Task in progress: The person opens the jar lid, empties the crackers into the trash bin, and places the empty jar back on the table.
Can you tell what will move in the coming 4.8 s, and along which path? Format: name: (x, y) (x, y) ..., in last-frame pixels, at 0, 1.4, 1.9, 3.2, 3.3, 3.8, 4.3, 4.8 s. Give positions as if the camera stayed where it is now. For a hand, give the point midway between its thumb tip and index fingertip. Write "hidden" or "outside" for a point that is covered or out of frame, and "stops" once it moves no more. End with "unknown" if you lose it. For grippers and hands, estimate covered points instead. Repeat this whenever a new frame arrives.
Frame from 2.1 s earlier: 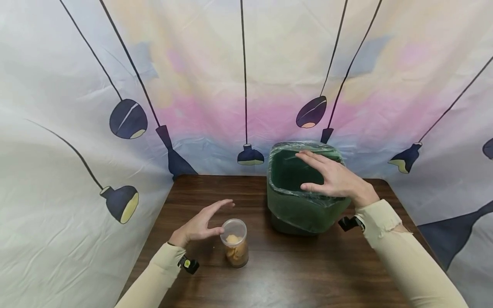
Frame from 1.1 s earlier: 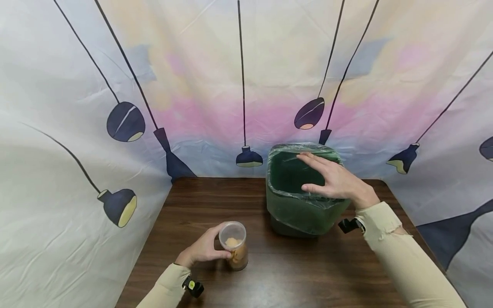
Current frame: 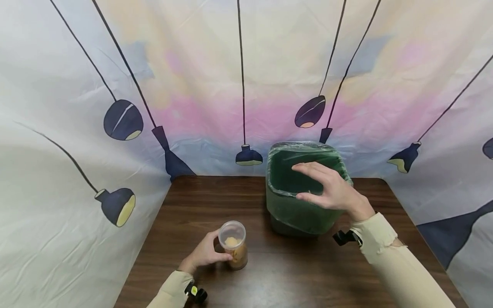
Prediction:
right hand: (290, 184) (271, 199) (265, 203) (257, 211) (255, 212) (251, 218) (250, 219) (248, 221)

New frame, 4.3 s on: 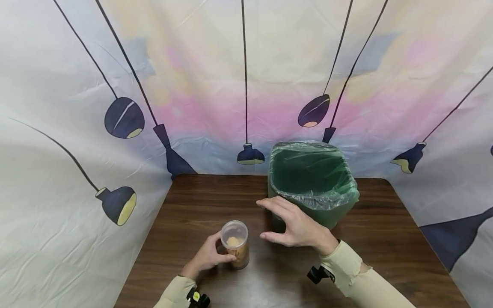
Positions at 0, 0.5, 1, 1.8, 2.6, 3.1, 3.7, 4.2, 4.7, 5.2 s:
right hand: (253, 220) (250, 222) (246, 227) (243, 228) (240, 231) (239, 232) (238, 234) (237, 234) (236, 236) (235, 239)

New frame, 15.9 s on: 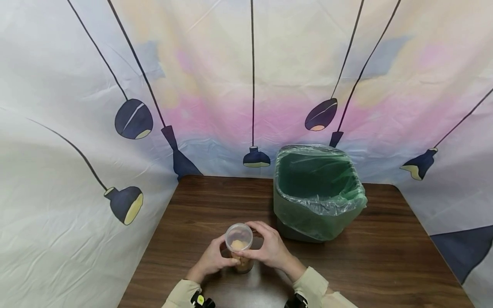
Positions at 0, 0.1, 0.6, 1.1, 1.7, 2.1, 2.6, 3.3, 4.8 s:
right hand: (234, 240) (235, 240) (235, 239) (236, 238) (236, 238) (236, 239) (238, 239) (244, 237) (245, 242)

